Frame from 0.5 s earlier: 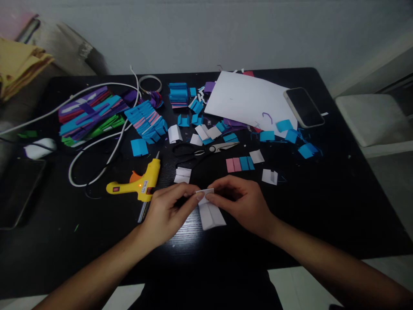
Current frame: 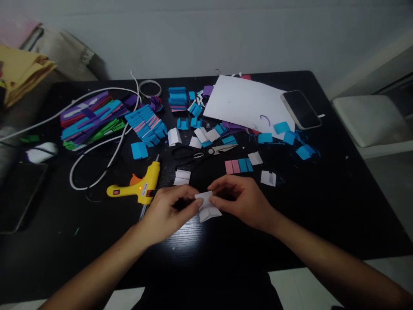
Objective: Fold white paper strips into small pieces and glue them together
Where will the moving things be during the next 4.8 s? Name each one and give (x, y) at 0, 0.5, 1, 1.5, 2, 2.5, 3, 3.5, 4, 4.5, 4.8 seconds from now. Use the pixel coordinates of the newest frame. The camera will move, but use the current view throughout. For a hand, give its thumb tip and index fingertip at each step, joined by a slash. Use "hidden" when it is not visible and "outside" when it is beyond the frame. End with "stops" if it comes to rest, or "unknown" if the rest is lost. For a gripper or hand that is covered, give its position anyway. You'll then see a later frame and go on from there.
white folded paper strip: (207, 206) (208, 216) (208, 222) (207, 215) (206, 211) (207, 209) (203, 194) (203, 194) (207, 208) (206, 208) (210, 221)
left hand: (200, 200)/(201, 202) (201, 208)/(200, 215) (201, 215)/(201, 219) (198, 208)/(198, 215) (199, 201)/(198, 210) (196, 194)/(199, 196) (197, 191)/(198, 186) (197, 195)/(197, 192) (198, 197)/(198, 193) stops
right hand: (208, 201)/(208, 191) (211, 212)/(205, 200) (207, 218)/(209, 218) (207, 217)/(211, 213) (205, 210)/(211, 209) (208, 199)/(202, 189) (209, 201)/(203, 182) (202, 208)/(203, 181) (203, 200)/(206, 197) (205, 198)/(209, 196) (207, 198)/(209, 195)

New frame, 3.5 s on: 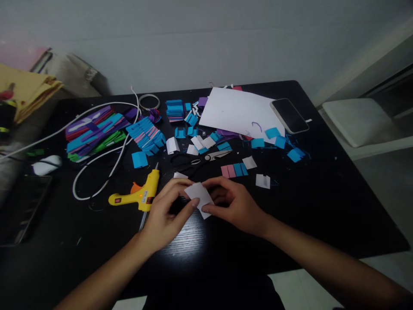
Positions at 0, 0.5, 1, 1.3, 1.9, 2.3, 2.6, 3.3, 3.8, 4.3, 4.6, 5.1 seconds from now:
white folded paper strip: (201, 199) (205, 212) (203, 212) (208, 224) (202, 224) (202, 221) (203, 222) (202, 204) (201, 206) (203, 205) (204, 209) (202, 210)
left hand: (195, 201)/(195, 198) (196, 202)/(195, 198) (196, 202)/(195, 201) (196, 203)/(198, 200) (190, 204)/(199, 206) (189, 208)/(196, 202) (191, 207)/(198, 200) (197, 203)/(198, 198) (195, 201)/(198, 200) (198, 198)/(190, 185) stops
right hand: (201, 212)/(200, 187) (201, 205)/(204, 202) (203, 203)/(207, 201) (205, 203)/(206, 199) (209, 198)/(204, 198) (203, 205)/(201, 202) (204, 204)/(201, 199) (204, 201)/(203, 198) (206, 198)/(204, 198) (202, 201)/(212, 185) (199, 201)/(203, 198) (199, 203)/(204, 199)

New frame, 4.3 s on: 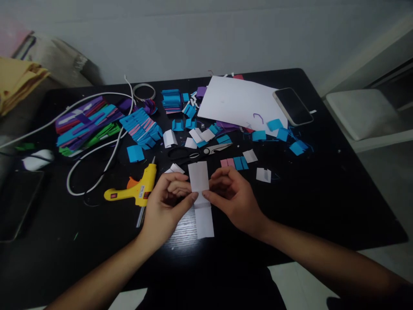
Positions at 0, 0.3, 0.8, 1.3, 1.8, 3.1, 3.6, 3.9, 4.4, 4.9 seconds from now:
white folded paper strip: (201, 200) (202, 204) (200, 205) (204, 205) (203, 213) (200, 212) (200, 213) (196, 204) (194, 199) (198, 191)
left hand: (197, 193)/(188, 180) (197, 194)/(188, 181) (197, 191)/(187, 182) (199, 193)/(188, 184) (193, 192)/(196, 191) (194, 198)/(197, 201) (193, 195)/(196, 200) (188, 184)/(190, 190) (188, 184)/(190, 183) (185, 192)/(189, 191)
right hand: (200, 195)/(211, 179) (198, 196)/(202, 193) (198, 197)/(203, 194) (197, 197)/(202, 194) (203, 192)/(200, 190) (202, 197)/(201, 198) (201, 196)/(202, 197) (205, 196)/(199, 190) (199, 211)/(198, 195) (208, 193)/(205, 190)

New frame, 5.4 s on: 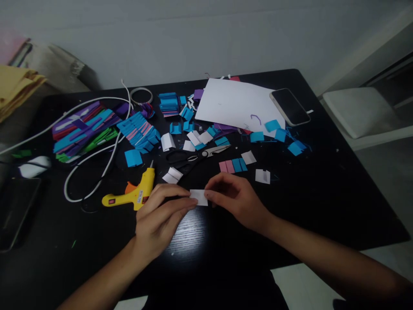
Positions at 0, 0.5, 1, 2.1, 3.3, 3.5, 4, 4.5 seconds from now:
white folded paper strip: (199, 197) (196, 192) (201, 195) (198, 202) (201, 224) (193, 225) (197, 213) (201, 204)
left hand: (186, 203)/(196, 201) (185, 206)/(195, 202) (191, 207)/(200, 205) (190, 203)/(193, 202) (193, 204)/(192, 198) (194, 201)/(190, 197) (196, 198)/(194, 197) (193, 202)/(193, 199)
right hand: (202, 196)/(206, 191) (206, 192)/(203, 187) (203, 197)/(208, 192) (203, 204)/(200, 203) (211, 207)/(201, 206) (213, 213)/(198, 204) (204, 207)/(200, 205) (202, 200)/(203, 196)

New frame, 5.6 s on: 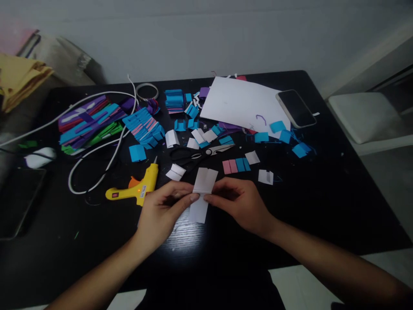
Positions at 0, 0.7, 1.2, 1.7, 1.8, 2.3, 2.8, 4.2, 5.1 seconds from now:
white folded paper strip: (203, 195) (203, 197) (202, 197) (201, 196) (201, 198) (204, 203) (206, 208) (204, 215) (199, 199)
left hand: (199, 195)/(196, 190) (201, 196)/(197, 190) (199, 194)/(194, 187) (195, 193)/(195, 192) (196, 193)/(196, 193) (198, 197)/(198, 197) (200, 200)/(201, 202) (201, 204)/(203, 207) (196, 194)/(192, 204)
right hand: (203, 200)/(206, 195) (202, 202)/(202, 195) (202, 202)/(203, 194) (201, 206)/(200, 196) (201, 204)/(200, 196) (204, 200)/(205, 203) (206, 202)/(206, 202) (204, 209)/(206, 210) (200, 205)/(202, 197)

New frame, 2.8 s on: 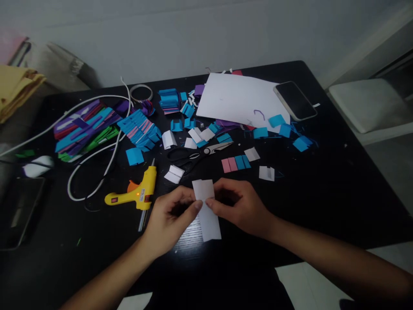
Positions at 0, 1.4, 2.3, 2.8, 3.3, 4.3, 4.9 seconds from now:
white folded paper strip: (206, 209) (204, 216) (199, 200) (200, 197) (200, 198) (202, 203) (204, 205)
left hand: (199, 202)/(201, 203) (201, 205)/(203, 208) (195, 195)/(192, 206) (198, 200)/(192, 205) (200, 201)/(197, 205) (203, 202)/(203, 205) (200, 199)/(197, 212)
right hand: (206, 203)/(206, 202) (204, 210)/(207, 211) (200, 206)/(202, 198) (202, 199)/(205, 195) (205, 194)/(204, 196) (202, 201)/(203, 198) (201, 200)/(204, 197)

